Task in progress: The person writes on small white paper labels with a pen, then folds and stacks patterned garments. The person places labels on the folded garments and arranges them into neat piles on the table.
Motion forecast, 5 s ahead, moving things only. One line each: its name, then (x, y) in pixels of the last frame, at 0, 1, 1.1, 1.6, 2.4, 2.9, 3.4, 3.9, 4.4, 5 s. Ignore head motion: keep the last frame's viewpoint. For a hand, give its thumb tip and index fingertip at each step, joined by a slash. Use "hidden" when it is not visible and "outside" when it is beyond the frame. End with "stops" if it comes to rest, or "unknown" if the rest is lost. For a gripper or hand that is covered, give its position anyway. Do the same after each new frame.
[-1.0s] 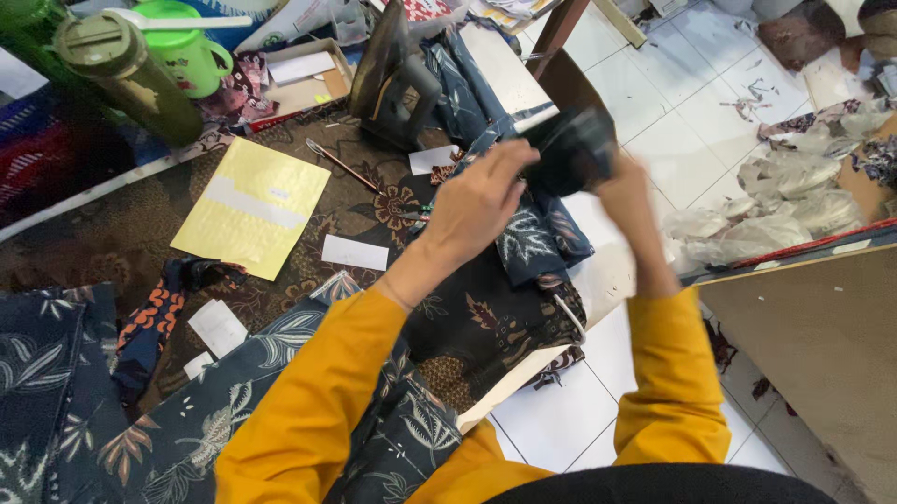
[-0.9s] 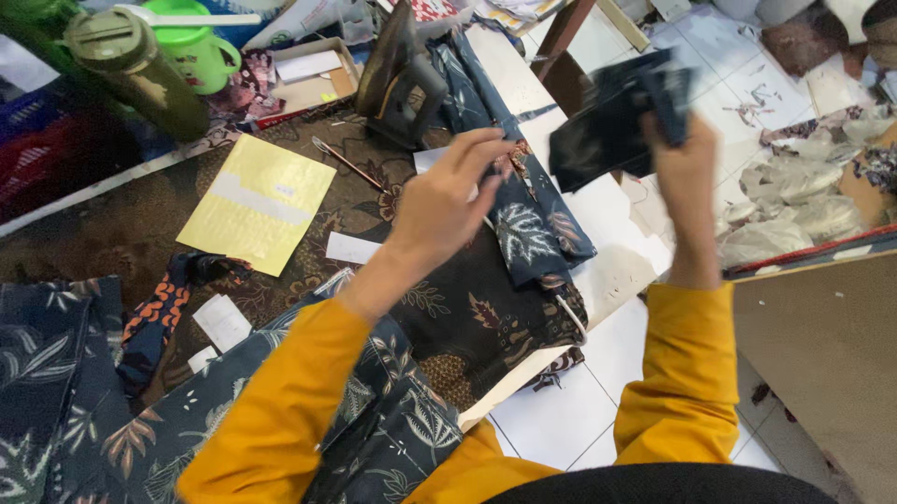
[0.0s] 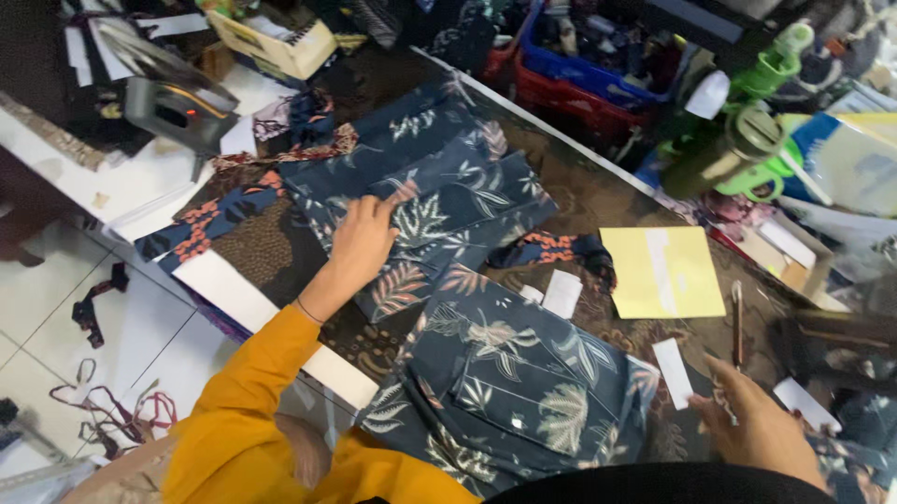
bunch of navy leaf-print fabric cut pieces: (442, 210) (441, 192) (493, 167) (479, 147) (603, 69) (448, 180) (583, 102) (615, 86) (627, 92) (579, 202)
left hand: (396, 232)/(390, 202) (394, 198)/(392, 181) (375, 221)/(388, 203) (388, 221)/(398, 205) (398, 231)/(380, 211) (454, 158)/(439, 170) (418, 235)/(407, 200) (422, 214)/(413, 177) (472, 195)/(474, 179) (444, 185)/(438, 177)
right hand: (694, 404)/(716, 363) (459, 192)/(456, 203) (523, 157)/(520, 163) (451, 158)/(450, 146) (639, 61)/(642, 52) (431, 196)/(453, 161) (629, 84)/(647, 78) (658, 72)/(667, 50) (687, 77)/(696, 58) (504, 229)/(516, 202)

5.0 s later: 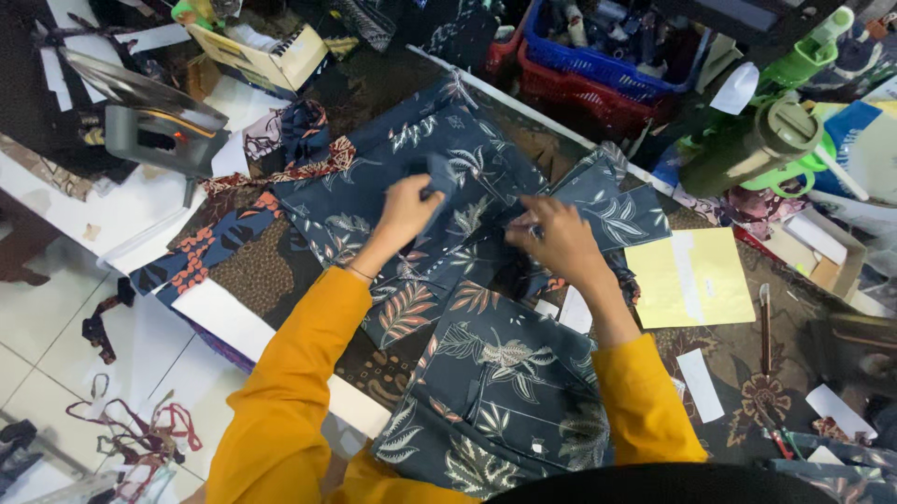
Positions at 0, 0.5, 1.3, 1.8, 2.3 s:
small navy fabric piece: (440, 182) (472, 200) (585, 252) (677, 263) (702, 284)
left hand: (449, 189)/(442, 181) (464, 213)/(456, 191) (471, 212)/(471, 176) (446, 229)/(449, 200) (432, 244)/(420, 188)
right hand: (513, 232)/(524, 202) (498, 202)/(498, 192) (607, 253)/(583, 220) (703, 252)/(699, 261) (706, 278)/(724, 267)

